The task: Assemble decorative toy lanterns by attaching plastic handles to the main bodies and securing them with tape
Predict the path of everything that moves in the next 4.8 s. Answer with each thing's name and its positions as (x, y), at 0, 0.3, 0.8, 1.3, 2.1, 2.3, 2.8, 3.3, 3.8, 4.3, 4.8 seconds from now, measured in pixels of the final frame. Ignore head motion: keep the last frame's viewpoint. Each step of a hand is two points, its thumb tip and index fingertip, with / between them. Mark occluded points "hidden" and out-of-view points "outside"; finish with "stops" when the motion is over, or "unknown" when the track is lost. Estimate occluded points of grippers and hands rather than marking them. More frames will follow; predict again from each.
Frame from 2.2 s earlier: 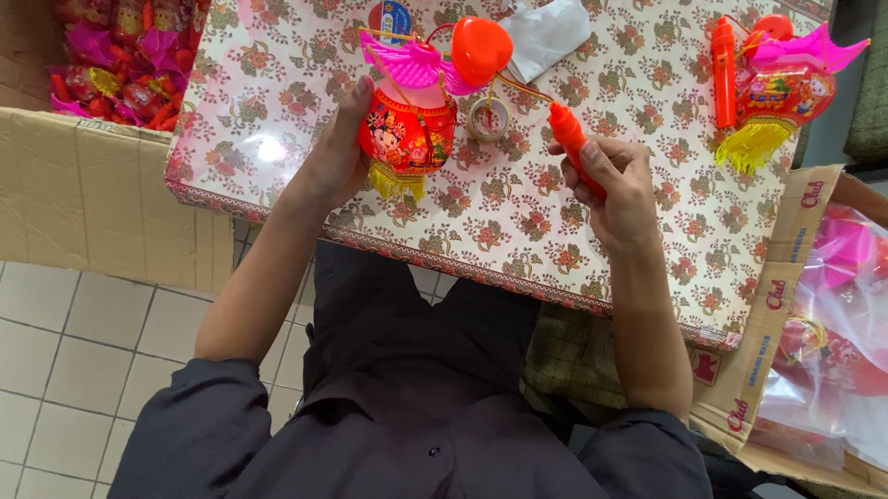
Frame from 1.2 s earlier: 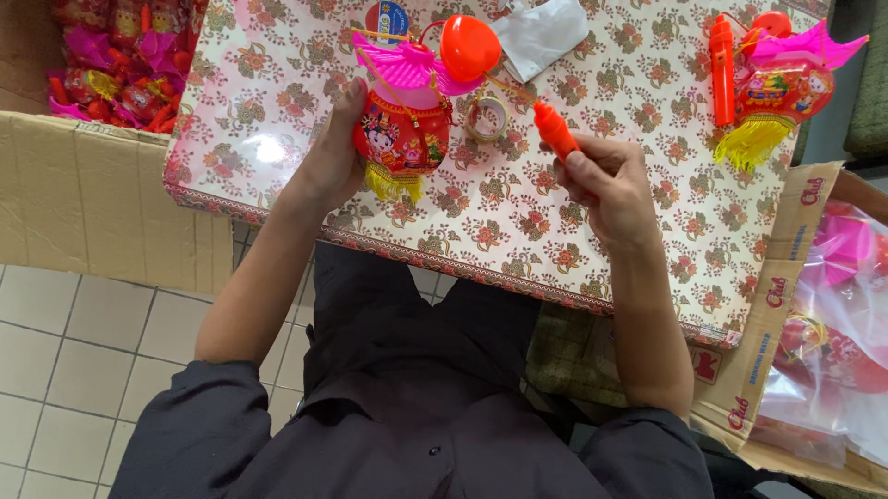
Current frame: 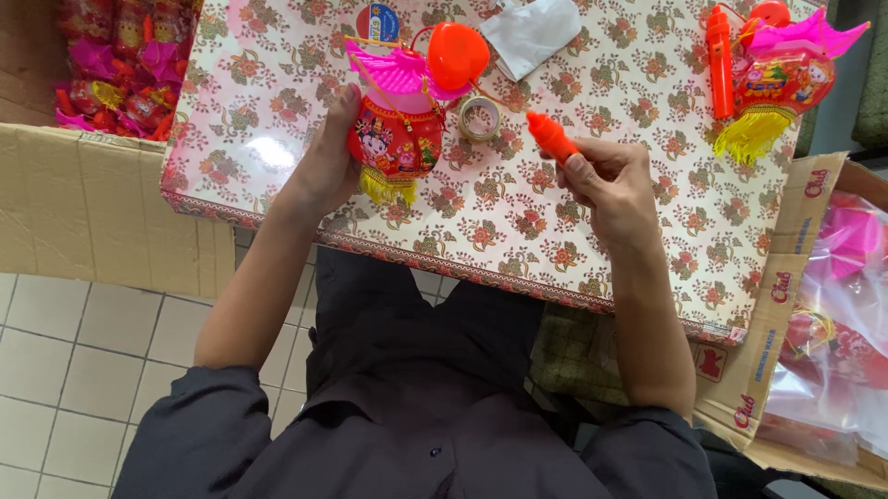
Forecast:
red toy lantern with pink top and yellow tassel: (398, 128) (398, 128) (390, 113) (348, 97) (341, 94) stops
orange plastic handle tube: (569, 158) (570, 160) (573, 152) (569, 154) (586, 138) (572, 136) (563, 157) (564, 133) (549, 132) (559, 134) (563, 110)
orange handle cap on a cord: (540, 128) (538, 131) (545, 120) (525, 135) hidden hidden hidden hidden (507, 121) (507, 119) (510, 92)
left hand: (353, 89)/(406, 85) (356, 88)/(407, 87) (369, 97)/(387, 80) (364, 152)/(340, 36) (543, 125)/(545, 99) (541, 121)/(539, 104) (543, 152)/(524, 130) (529, 129)/(521, 112) (515, 130)/(498, 120) (517, 131)/(519, 107) (519, 107)/(524, 82)
right hand: (564, 163)/(544, 155) (563, 162)/(547, 160) (563, 150)/(551, 137) (543, 155)/(543, 136) (551, 146)/(554, 129) (549, 150)/(564, 121) (561, 162)/(552, 183) (580, 127)/(542, 138) (543, 151)/(548, 119) (548, 144)/(534, 132) (562, 103)/(546, 100)

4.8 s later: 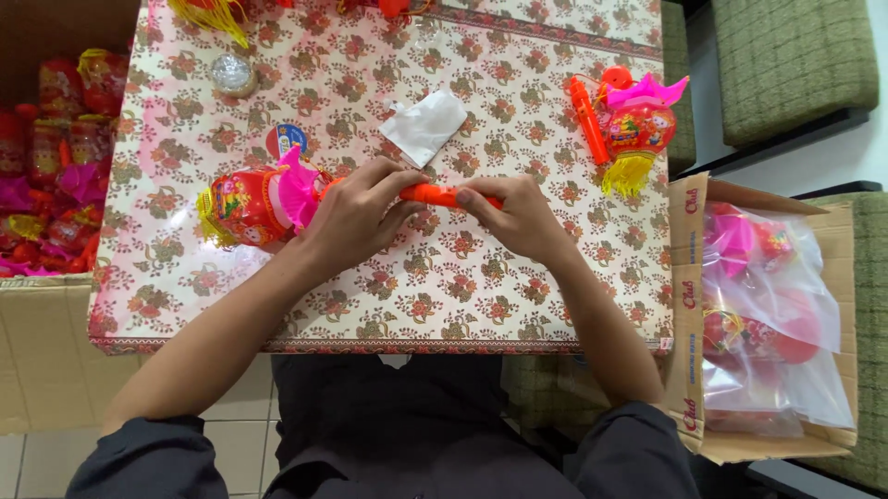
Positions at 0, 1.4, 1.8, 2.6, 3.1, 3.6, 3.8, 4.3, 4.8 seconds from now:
orange plastic handle tube: (461, 198) (487, 176) (446, 193) (515, 175) (435, 200) (443, 189) (432, 210) (461, 183) (445, 165)
orange handle cap on a cord: (412, 191) (404, 167) (394, 184) (389, 198) (395, 171) (364, 165) (355, 159) (382, 177) (388, 182)
blue and white AA battery: hidden (470, 169) (442, 193) (441, 187) (416, 195) (393, 203) (393, 203) hidden hidden
left hand: (423, 202)/(422, 181) (420, 182)/(411, 149) (420, 207)/(430, 166) (426, 198)/(429, 171) (402, 184)/(404, 133) (370, 180)/(391, 150) (365, 171)/(383, 141) (404, 176)/(420, 173) (414, 192)/(417, 181)
right hand: (457, 195)/(446, 191) (470, 194)/(475, 166) (445, 206)/(441, 187) (461, 184)/(452, 174) (426, 204)/(413, 189) (441, 201)/(444, 188) (430, 216)/(430, 204) (445, 198)/(435, 177) (434, 175)/(425, 157)

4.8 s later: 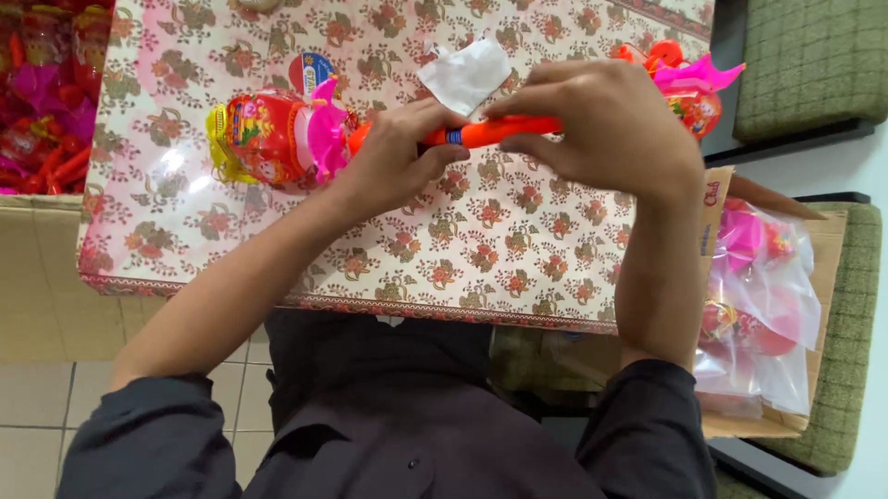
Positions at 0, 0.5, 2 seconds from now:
orange plastic handle tube: (513, 129) (528, 123) (514, 147)
orange handle cap on a cord: (434, 137) (437, 142) (458, 140)
blue and white AA battery: (455, 136) (478, 138) hidden
right hand: (500, 139)/(491, 116) (488, 147)/(490, 138) (524, 150)/(528, 157)

